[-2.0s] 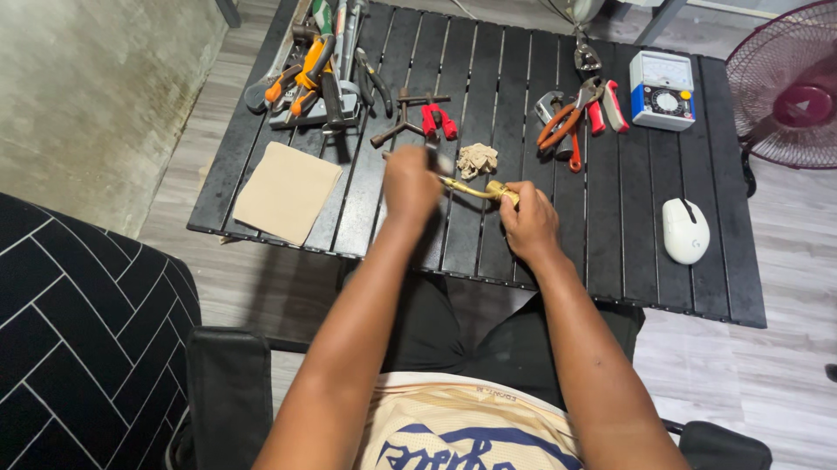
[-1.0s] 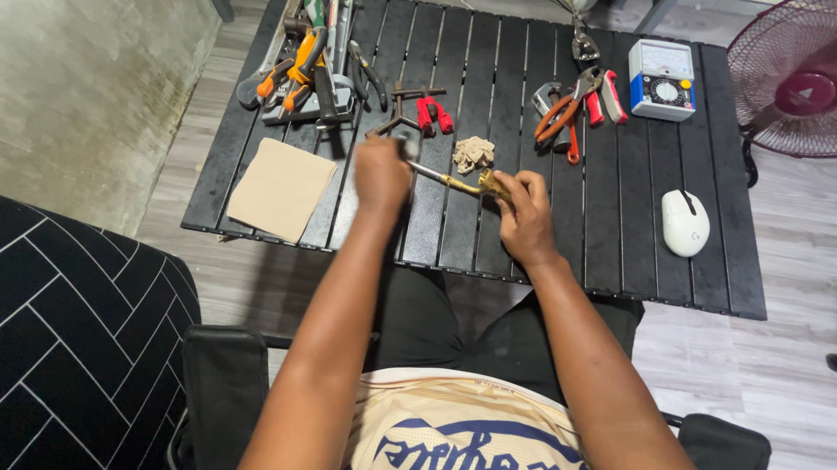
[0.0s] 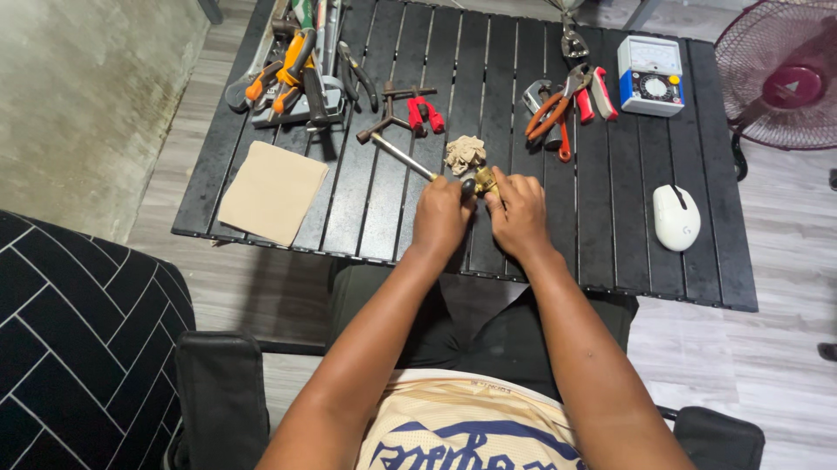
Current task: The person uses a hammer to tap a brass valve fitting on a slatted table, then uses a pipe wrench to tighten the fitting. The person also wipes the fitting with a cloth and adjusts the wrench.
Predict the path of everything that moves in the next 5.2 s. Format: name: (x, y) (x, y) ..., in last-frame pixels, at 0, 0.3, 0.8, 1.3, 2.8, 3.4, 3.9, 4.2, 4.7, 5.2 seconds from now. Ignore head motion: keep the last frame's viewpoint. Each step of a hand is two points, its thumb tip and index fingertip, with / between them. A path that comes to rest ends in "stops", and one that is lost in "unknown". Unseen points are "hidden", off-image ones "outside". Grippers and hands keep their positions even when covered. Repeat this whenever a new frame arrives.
brass valve fitting with bent steel tube: (434, 178) (426, 175) (427, 180) (436, 189) (449, 196) (434, 191) (433, 184) (430, 187) (431, 187) (438, 191)
small brush with round black handle: (466, 188) (460, 185) (466, 191) (380, 147) stops
crumpled beige cloth: (464, 153) (464, 153) (464, 153) (464, 153) (469, 152) (453, 192) (455, 185) (470, 191) (455, 186) (444, 182)
left hand: (465, 202)/(458, 193) (459, 198)/(453, 189) (461, 203)/(454, 195) (379, 155)/(373, 153) (464, 162)/(475, 154) (439, 207)/(454, 195) (447, 202)/(458, 193) (464, 213)/(474, 202) (441, 203)/(453, 194) (430, 196)/(443, 187)

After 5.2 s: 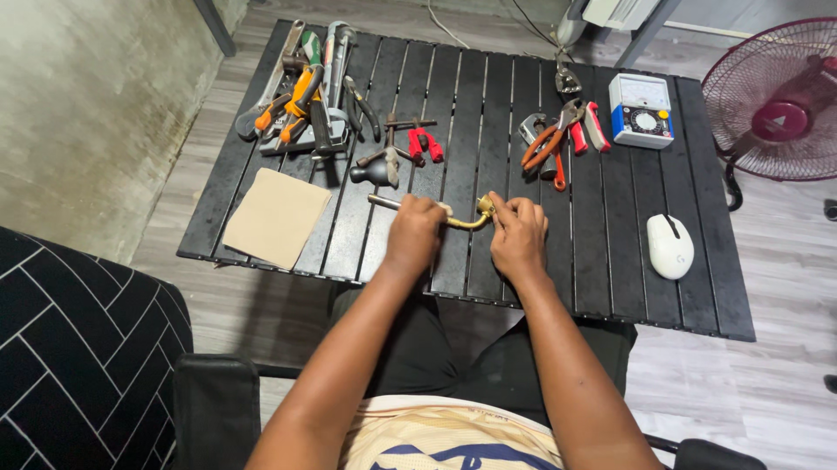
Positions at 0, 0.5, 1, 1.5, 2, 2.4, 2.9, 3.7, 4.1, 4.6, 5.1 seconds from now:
brass valve fitting with bent steel tube: (438, 218) (436, 216) (477, 224) (516, 226) (500, 232) (506, 232) stops
crumpled beige cloth: (443, 210) (426, 206) (439, 218) (464, 223) (483, 229) (450, 232) (448, 233) (492, 231) (494, 231) (491, 234) (481, 237)
left hand: (430, 223)/(443, 214) (416, 217)/(430, 210) (431, 225)/(436, 210) (446, 236)/(444, 208) (444, 234)/(447, 205) (438, 234)/(448, 202) (434, 234)/(446, 199) (438, 237)/(450, 217) (438, 237)/(450, 217) (481, 236)/(487, 208) unknown
right hand: (496, 219)/(490, 196) (496, 219)/(488, 196) (495, 212)/(491, 195) (473, 223)/(472, 214) (491, 234)/(483, 221) (457, 239)/(447, 226) (454, 235)/(445, 229) (499, 234)/(487, 228) (497, 233)/(485, 228) stops

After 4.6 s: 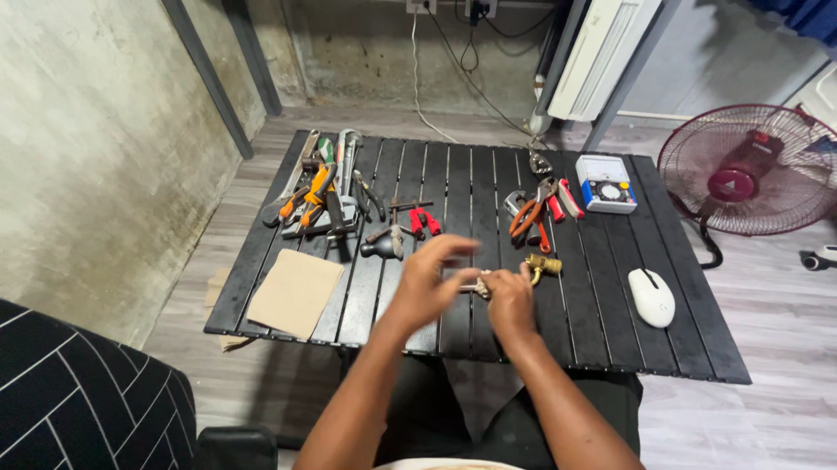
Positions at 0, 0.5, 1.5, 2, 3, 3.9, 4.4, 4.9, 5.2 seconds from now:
crumpled beige cloth: (483, 283) (474, 287) (486, 276) (499, 275) (515, 275) (503, 283) (524, 276) (507, 281) (517, 273)
right hand: (487, 284)/(475, 279) (487, 288)/(472, 281) (489, 286)/(478, 278) (504, 280)/(494, 272) (522, 285)/(511, 273) (518, 290)/(507, 279) (525, 286)/(515, 270) stops

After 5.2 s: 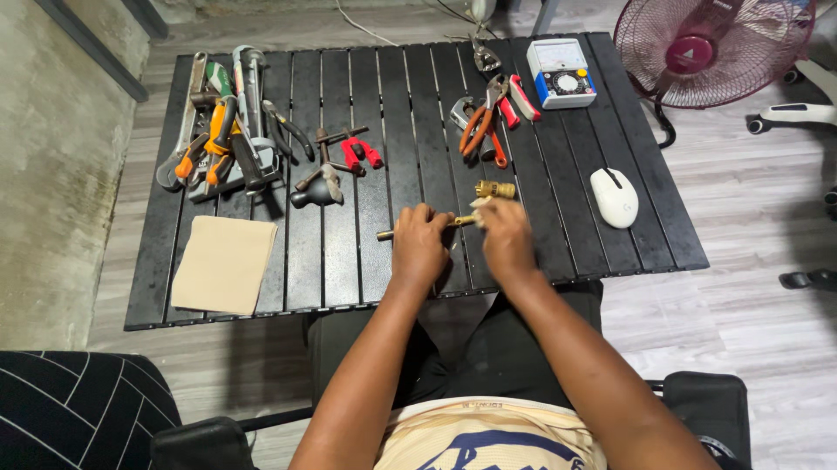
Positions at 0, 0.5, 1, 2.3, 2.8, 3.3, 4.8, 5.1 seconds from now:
crumpled beige cloth: (480, 210) (464, 215) (448, 220) (416, 226) (421, 226) (430, 229) (442, 228) (396, 239)
left hand: (436, 236)/(452, 216) (436, 236)/(451, 216) (432, 234)/(431, 188) (396, 238)/(385, 204) (392, 240)/(390, 204) (395, 241)/(391, 208) stops
right hand: (490, 221)/(478, 208) (477, 227)/(464, 218) (461, 226)/(451, 213) (421, 230)/(417, 227) (425, 231)/(418, 229) (433, 231)/(425, 227) (445, 230)/(437, 227) (407, 243)/(401, 241)

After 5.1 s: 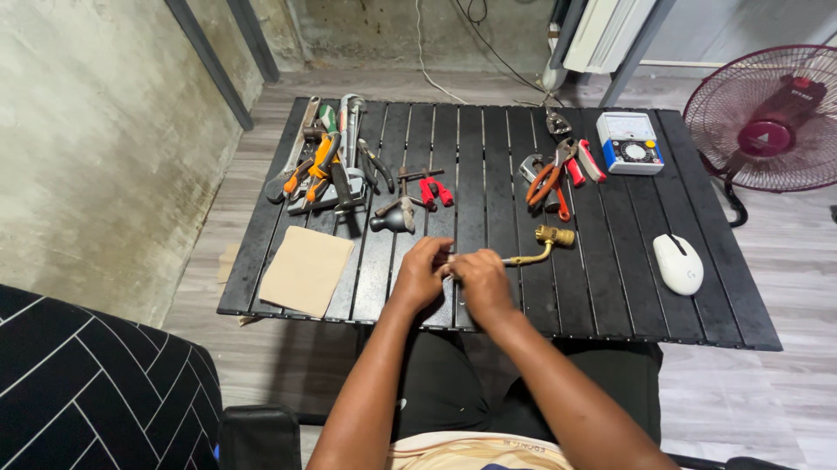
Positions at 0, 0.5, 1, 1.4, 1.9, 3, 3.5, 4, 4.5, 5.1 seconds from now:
brass valve fitting with bent steel tube: (507, 261) (511, 259) (503, 260) (500, 262) (496, 261) (494, 263) (492, 264) (496, 263) (497, 245) (487, 246)
crumpled beige cloth: (452, 266) (481, 257) (499, 256) (514, 255) (548, 234) (534, 226) (522, 229) (577, 223) (575, 232) (525, 234)
left hand: (449, 266)/(451, 241) (450, 273)/(461, 261) (487, 270)/(496, 239) (500, 271)/(506, 245) (523, 262)/(522, 237) (516, 267)/(526, 246) (517, 267)/(526, 247) (516, 254)/(517, 249) (506, 218)/(496, 227) (498, 241)/(507, 225)
right hand: (462, 271)/(457, 269) (491, 267)/(482, 259) (507, 271)/(499, 262) (522, 267)/(514, 255) (552, 244)/(545, 230) (540, 228)/(534, 218) (536, 235)/(526, 225) (578, 227)/(579, 214) (573, 233)/(580, 222) (536, 246)/(528, 232)

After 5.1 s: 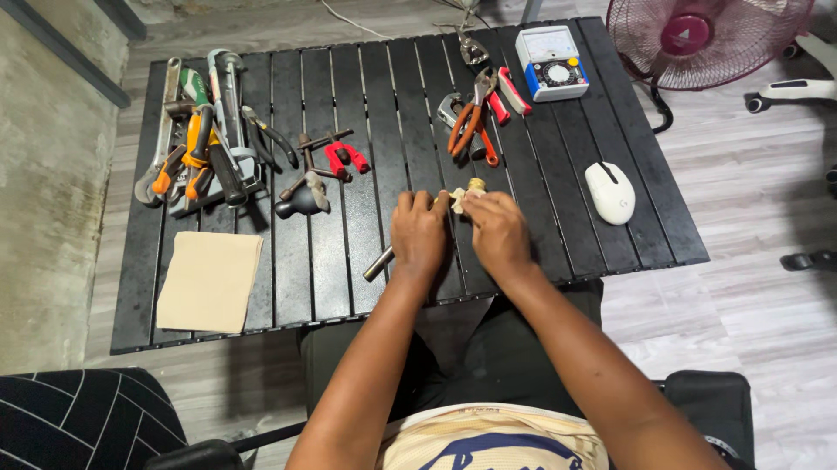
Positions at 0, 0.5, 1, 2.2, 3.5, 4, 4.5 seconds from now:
brass valve fitting with bent steel tube: (425, 219) (424, 221) (426, 217) (509, 84) (404, 99) stops
crumpled beige cloth: (462, 200) (460, 197) (463, 195) (529, 180) (90, 242) stops
yellow-orange and black pliers: (199, 136) (199, 136) (199, 136) (199, 136) (183, 133) (173, 147) (167, 147)
left hand: (437, 209)/(444, 191) (436, 210)/(445, 191) (437, 210)/(445, 191) (511, 109)/(519, 88) (191, 179)/(166, 148) (223, 205)/(199, 163) (216, 199)/(189, 167)
right hand: (477, 209)/(466, 197) (480, 205)/(465, 195) (482, 203)/(470, 190) (525, 193)/(532, 181) (193, 177)/(230, 170) (218, 152)/(235, 148) (219, 174)/(245, 160)

